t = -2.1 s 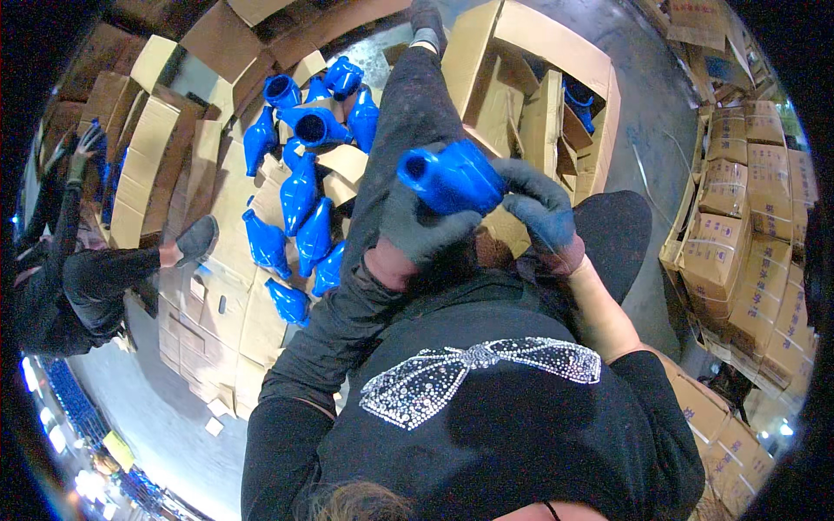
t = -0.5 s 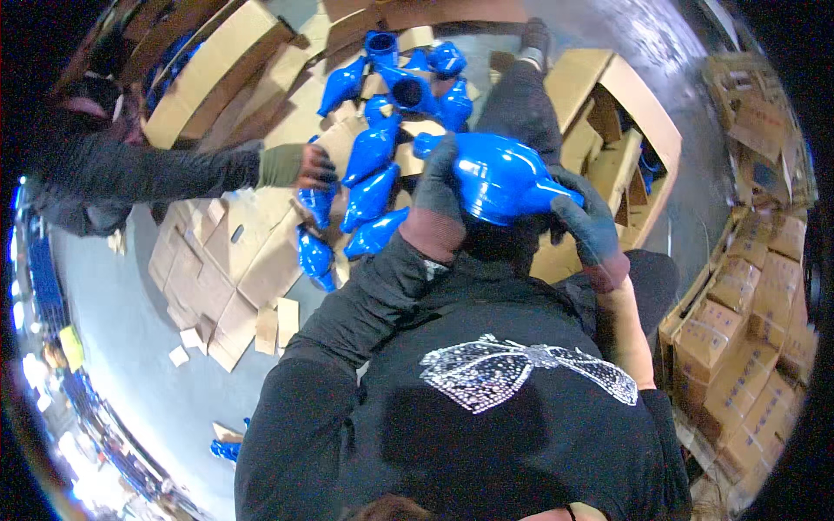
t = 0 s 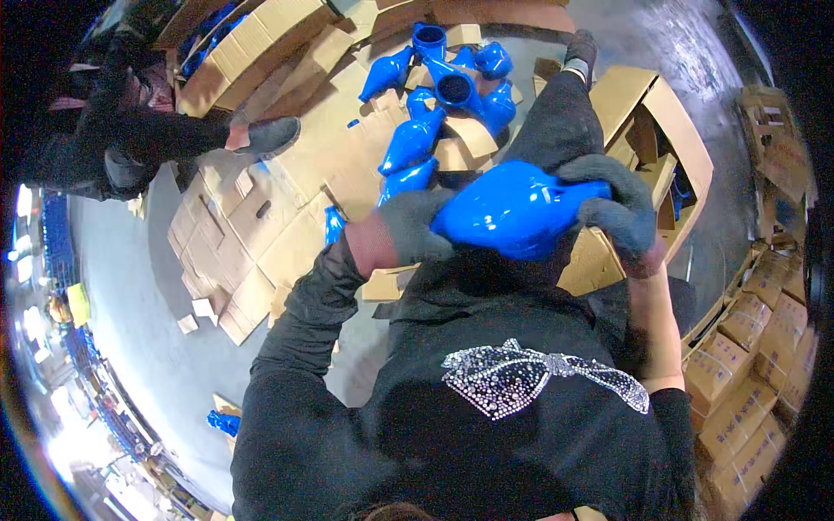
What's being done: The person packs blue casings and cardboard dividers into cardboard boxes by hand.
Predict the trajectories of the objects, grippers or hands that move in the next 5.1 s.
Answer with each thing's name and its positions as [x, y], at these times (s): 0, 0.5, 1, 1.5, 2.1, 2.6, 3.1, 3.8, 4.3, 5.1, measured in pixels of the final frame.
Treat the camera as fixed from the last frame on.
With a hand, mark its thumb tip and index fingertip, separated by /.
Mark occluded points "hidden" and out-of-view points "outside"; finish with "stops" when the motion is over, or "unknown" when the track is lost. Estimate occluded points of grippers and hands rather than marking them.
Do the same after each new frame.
blue casing: [515, 208] [334, 165] [352, 178] [353, 183] [353, 183] [353, 183] [353, 183] [353, 183] [353, 183] hidden
blue casing: hidden hidden hidden hidden [651, 136] [460, 135] [480, 167] [470, 157] [436, 155] [356, 168]
cardboard divider: hidden hidden hidden hidden [673, 173] [473, 221] [458, 244] [453, 223] [427, 224] [367, 249]
left hand: [453, 250]/[464, 203] [361, 209]/[356, 207] [360, 208]/[360, 210] [332, 207]/[323, 208] [353, 161]/[332, 150] [404, 153]/[440, 143] [495, 197]/[466, 130] [447, 138]/[485, 125] [383, 137]/[454, 131] [382, 182]/[355, 168]
right hand: [579, 213]/[565, 169] [612, 150]/[603, 127] [647, 152]/[653, 141] [643, 107]/[649, 101] [682, 165]/[666, 149] [507, 216]/[488, 175] [511, 201]/[495, 181] [541, 177]/[531, 146] [496, 231]/[485, 219] [572, 212]/[559, 202]

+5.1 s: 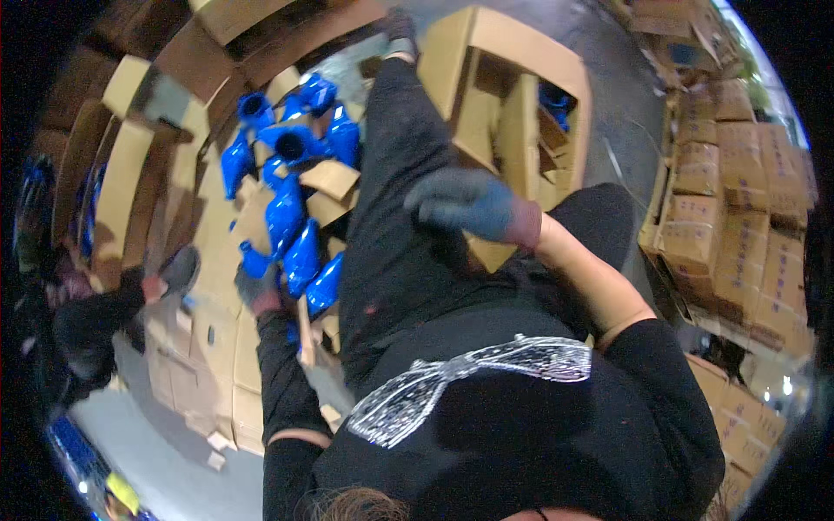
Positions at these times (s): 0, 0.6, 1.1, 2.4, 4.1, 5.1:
blue casing: [556, 107] [546, 114] [530, 127] [425, 210] [218, 257] [304, 156]
cardboard divider: hidden hidden [546, 166] [512, 215] [298, 206] [298, 206]
left hand: [283, 262]/[257, 262] [276, 204]/[265, 191] [476, 192]/[460, 144] [462, 252]/[425, 190] [210, 289]/[194, 282] [468, 134]/[476, 119]
right hand: [432, 215]/[419, 209] [536, 98]/[541, 95] [573, 185]/[559, 157] [509, 204]/[495, 183] [366, 175]/[343, 156] [553, 64]/[554, 55]

